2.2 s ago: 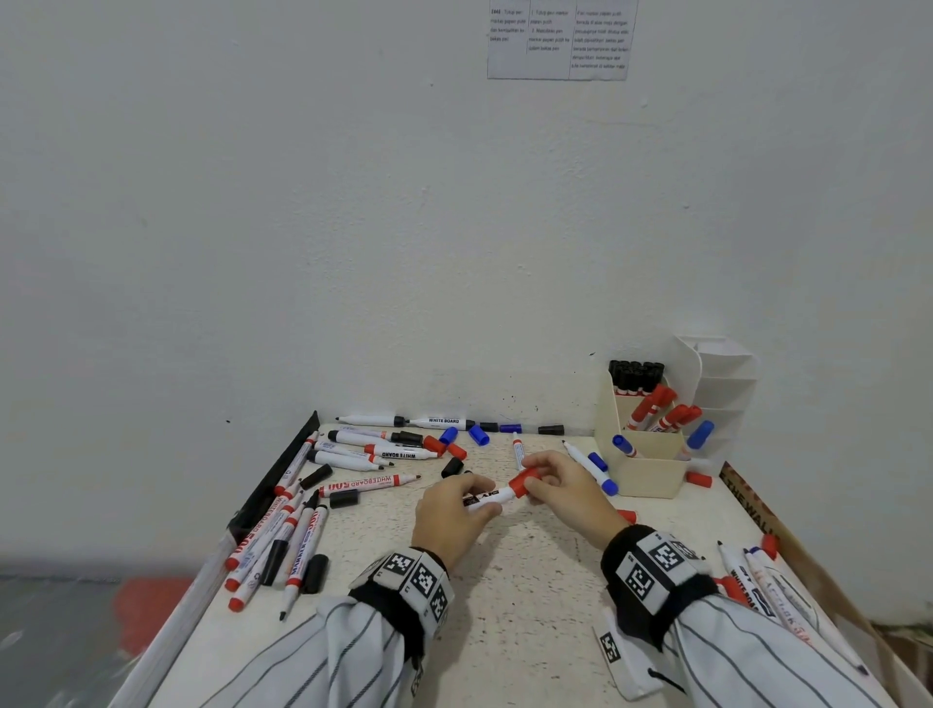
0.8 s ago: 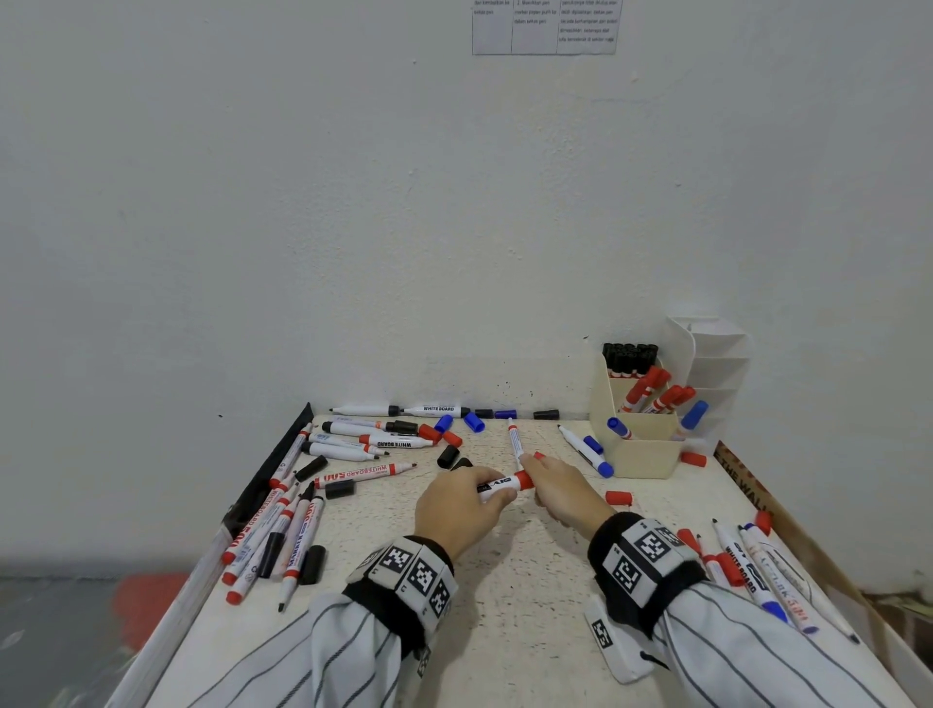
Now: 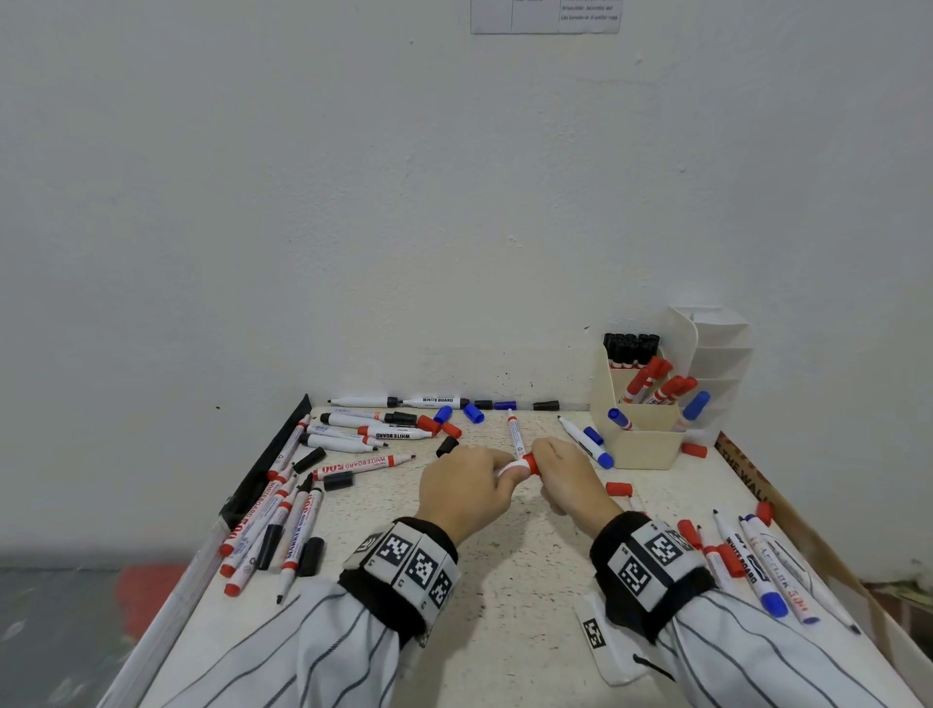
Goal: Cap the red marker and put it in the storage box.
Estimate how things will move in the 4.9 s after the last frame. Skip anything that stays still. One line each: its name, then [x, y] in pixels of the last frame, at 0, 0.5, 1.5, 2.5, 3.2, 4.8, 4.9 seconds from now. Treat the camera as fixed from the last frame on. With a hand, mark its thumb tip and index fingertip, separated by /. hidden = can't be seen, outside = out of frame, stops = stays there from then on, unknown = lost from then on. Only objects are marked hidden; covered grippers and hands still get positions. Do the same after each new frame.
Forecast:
red whiteboard marker: [515, 467] [525, 468] [526, 462] [774, 330] [732, 340] hidden hidden
black-tipped marker with red band: hidden hidden hidden [627, 560] [560, 507] hidden hidden
left hand: [525, 456]/[518, 461] [527, 453]/[525, 490] [539, 447]/[544, 461] [638, 521]/[595, 506] [564, 458]/[557, 476] [419, 425]/[436, 462] [419, 428]/[427, 460]
right hand: [536, 439]/[532, 462] [531, 437]/[530, 457] [535, 417]/[540, 446] [800, 320]/[803, 306] [747, 335]/[750, 329] [543, 416]/[545, 408] [537, 420]/[545, 417]

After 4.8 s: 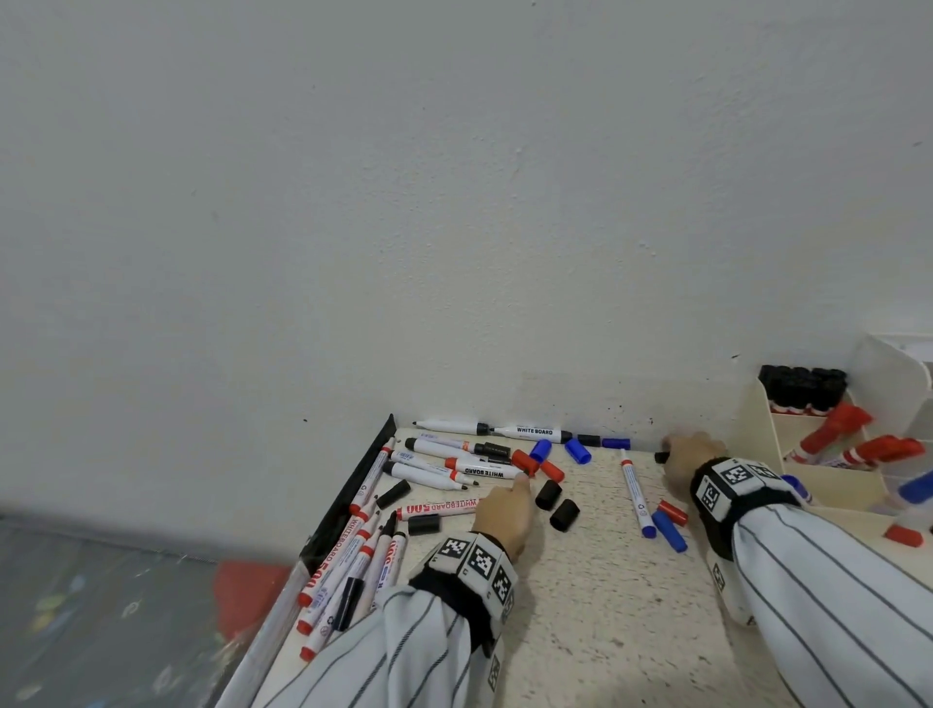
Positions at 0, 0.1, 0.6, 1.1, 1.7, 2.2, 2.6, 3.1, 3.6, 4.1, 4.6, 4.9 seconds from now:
black-tipped marker with red band: hidden hidden [562, 490] [588, 521] [658, 531] [679, 522] [932, 386] outside outside outside stops
narrow black cap: [662, 457] [663, 469] [604, 441] [614, 503] [678, 520] [691, 513] outside outside outside outside stops
blue-ended marker with red band: [637, 495] [637, 495] [637, 495] [637, 495] [637, 495] [637, 495] [638, 481] [621, 483] [616, 493] [610, 500] [570, 498] [537, 509]
red cap: [672, 512] [672, 512] [672, 512] [672, 512] [672, 512] [672, 512] [672, 512] [672, 512] [672, 512] [672, 512] [672, 512] [642, 544]
left hand: [518, 469]/[538, 516] [518, 472]/[524, 507] [556, 499]/[561, 513] [593, 537]/[593, 505] [652, 515]/[667, 548] [679, 515]/[701, 539] [670, 516]/[684, 528] [652, 522]/[632, 506] [634, 527]/[612, 500] [625, 530]/[599, 505] [592, 508]/[581, 510] [551, 520]/[553, 532]
right hand: [668, 463]/[669, 451] [661, 467]/[669, 462] [603, 429]/[602, 417] [620, 482]/[618, 482] [669, 474]/[691, 522] [676, 477]/[702, 516] outside outside outside outside [853, 382]/[831, 382] [643, 563]/[616, 532]

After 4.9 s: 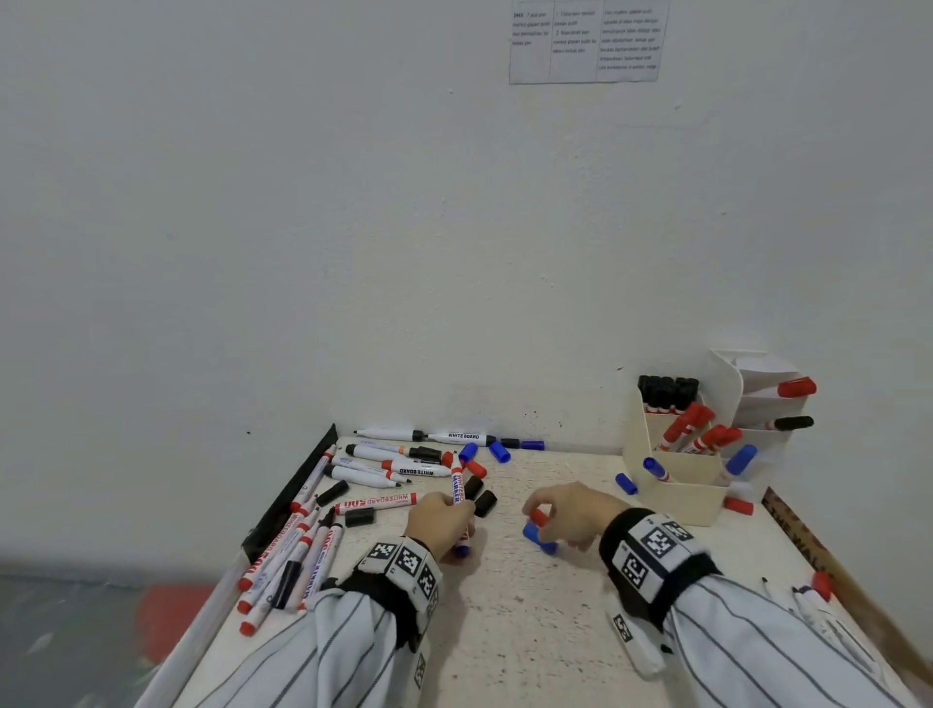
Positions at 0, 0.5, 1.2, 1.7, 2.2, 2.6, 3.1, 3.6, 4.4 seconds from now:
blue-ended marker with red band: [458, 496] [459, 491] [503, 503] [511, 518] [503, 513] [501, 514] [516, 518] [565, 547] [578, 542]
small dark blue cap: [625, 483] [625, 483] hidden hidden [571, 570] [588, 552] [609, 530] [631, 508] [604, 524]
red cap: [539, 517] [539, 515] [538, 510] [538, 510] [538, 510] [538, 510] [601, 600] [621, 553] [621, 553]
long blue cap: [539, 539] [532, 511] [539, 561] [539, 561] [539, 561] [563, 559] [612, 567] [659, 575] [659, 575]
left hand: [468, 502]/[469, 512] [455, 501]/[459, 523] [503, 515]/[505, 523] [516, 526]/[520, 534] [503, 524]/[508, 533] [499, 526]/[504, 533] [513, 527]/[514, 537] [551, 555]/[552, 543] [576, 547]/[575, 538]
right hand: [540, 533]/[522, 512] [534, 516]/[534, 495] [595, 488]/[613, 477] [581, 478]/[580, 482] [561, 594]/[550, 561] [586, 545]/[582, 543] [593, 601]/[608, 593] [617, 512]/[616, 498] [602, 496]/[610, 528]

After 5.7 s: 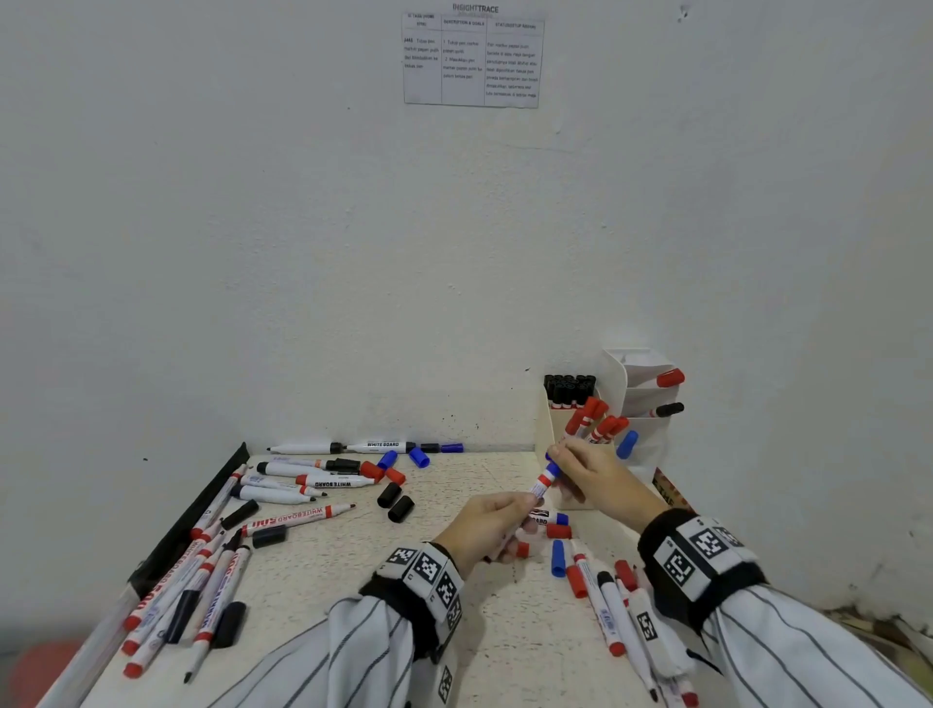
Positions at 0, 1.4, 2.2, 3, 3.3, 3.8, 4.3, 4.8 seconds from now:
blue-ended marker with red band: [531, 501] [577, 456] stops
small dark blue cap: [553, 469] [582, 449] stops
blue whiteboard marker: [545, 517] [458, 483] [388, 526] [382, 515] [384, 518] [387, 517] [382, 513] [373, 527]
wide blue cap: [418, 457] [418, 457] [418, 457] [418, 457] [415, 462] [420, 474] [457, 500] outside
red cap: [520, 549] [491, 608] [502, 511] hidden hidden [508, 657] [508, 657] outside
left hand: [532, 491]/[545, 506] [432, 445]/[433, 471] [391, 533]/[394, 526] [383, 515]/[392, 529] [381, 517]/[386, 526] [383, 517]/[385, 524] [381, 518]/[383, 523] [368, 538]/[372, 544]
right hand: [549, 447]/[551, 471] [485, 647]/[472, 615] [511, 518]/[497, 504] [439, 476]/[427, 456] [423, 468]/[410, 448] [428, 475]/[425, 473] [454, 525]/[445, 516] outside

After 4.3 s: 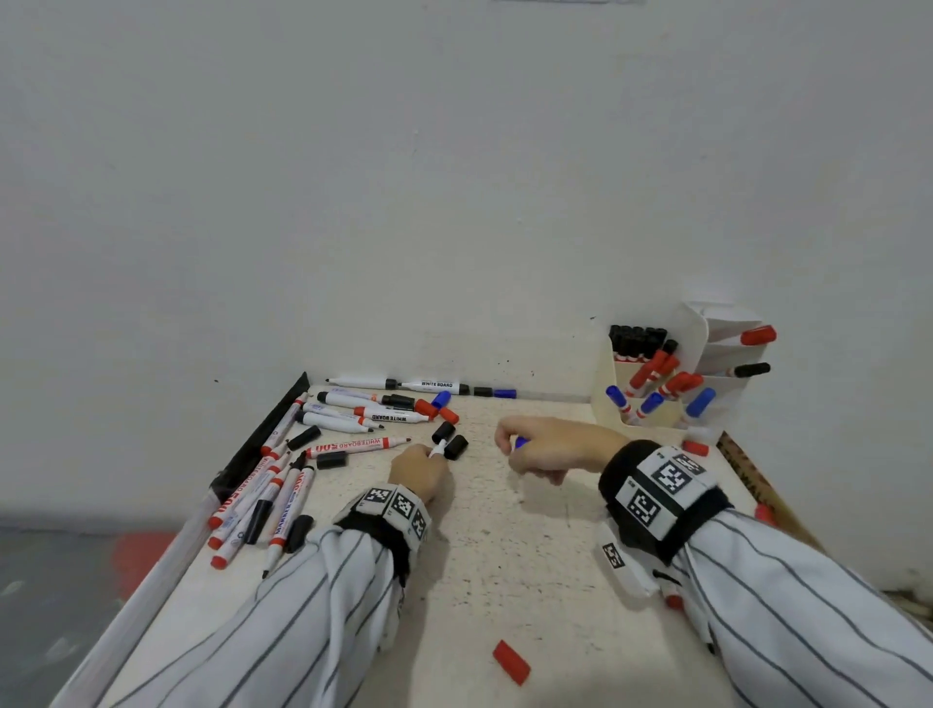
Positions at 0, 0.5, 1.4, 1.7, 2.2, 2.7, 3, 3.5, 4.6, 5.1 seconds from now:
blue whiteboard marker: [437, 450] [430, 461] [459, 471] [475, 475] [490, 476] [492, 474] [497, 472] [499, 457] [521, 444] [522, 443]
wide blue cap: [520, 442] [471, 638] [583, 481] [610, 444] [522, 459] [517, 462] [521, 458] [518, 444] [531, 440] [533, 437]
red cap: [512, 661] [472, 662] hidden hidden [723, 459] stops
left hand: [437, 454]/[438, 459] [426, 471]/[428, 477] [469, 473]/[459, 470] [486, 482]/[473, 466] [499, 494]/[497, 467] [501, 483]/[495, 464] [511, 474]/[502, 462] [509, 454]/[511, 451] [530, 440]/[507, 473] [535, 439]/[510, 472]
right hand: [516, 467]/[508, 456] [472, 704]/[474, 662] [646, 486]/[650, 480] [599, 454]/[602, 439] [520, 467]/[519, 449] [506, 450]/[511, 454] [512, 441]/[515, 449] [518, 418]/[518, 444] [538, 426]/[541, 445] [540, 421]/[544, 443]

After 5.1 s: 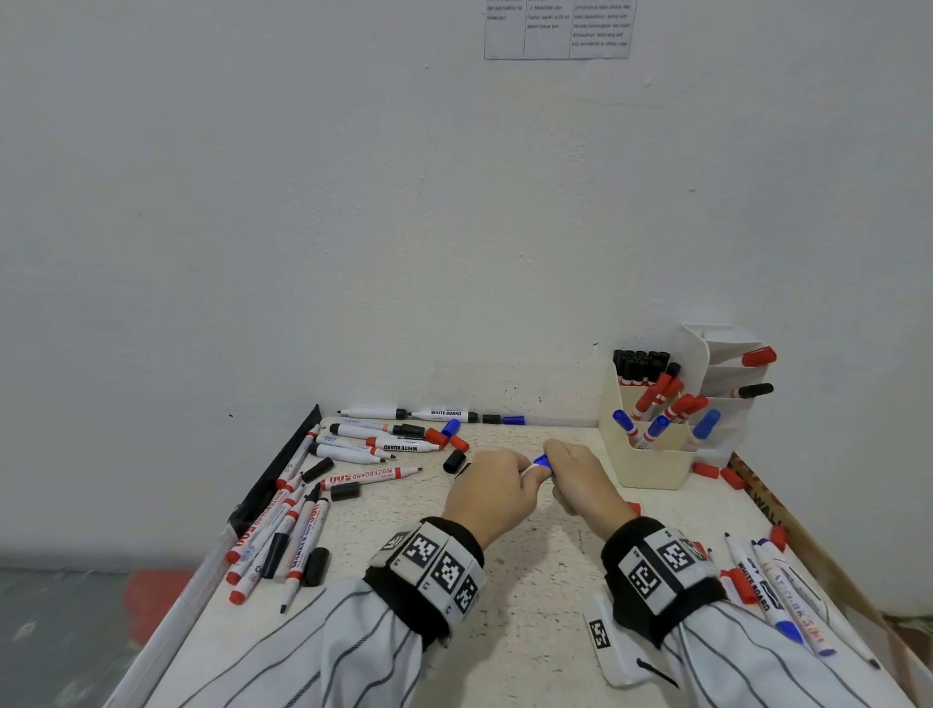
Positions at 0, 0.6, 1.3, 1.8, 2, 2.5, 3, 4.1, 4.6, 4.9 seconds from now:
blue whiteboard marker: [532, 469] [542, 473] [522, 469] [523, 473] [525, 472] [529, 466] [535, 461] [773, 359] [734, 357] [728, 361]
wide blue cap: [542, 463] [547, 469] [540, 458] [539, 464] [541, 463] [541, 457] [548, 452] [810, 360] [754, 351] [746, 356]
left hand: [544, 464]/[521, 498] [543, 456]/[541, 491] [544, 469]/[525, 465] [539, 464]/[530, 494] [542, 459]/[536, 492] [544, 463]/[518, 488] [554, 456]/[530, 482] [656, 558]/[651, 547] [646, 536]/[619, 529] [646, 523]/[624, 515]
right hand: [549, 447]/[553, 468] [548, 447]/[549, 469] [545, 435]/[545, 464] [542, 441]/[541, 465] [544, 443]/[541, 463] [547, 437]/[547, 460] [551, 427]/[554, 460] [812, 360]/[813, 345] [754, 350]/[758, 341] [748, 354]/[754, 350]

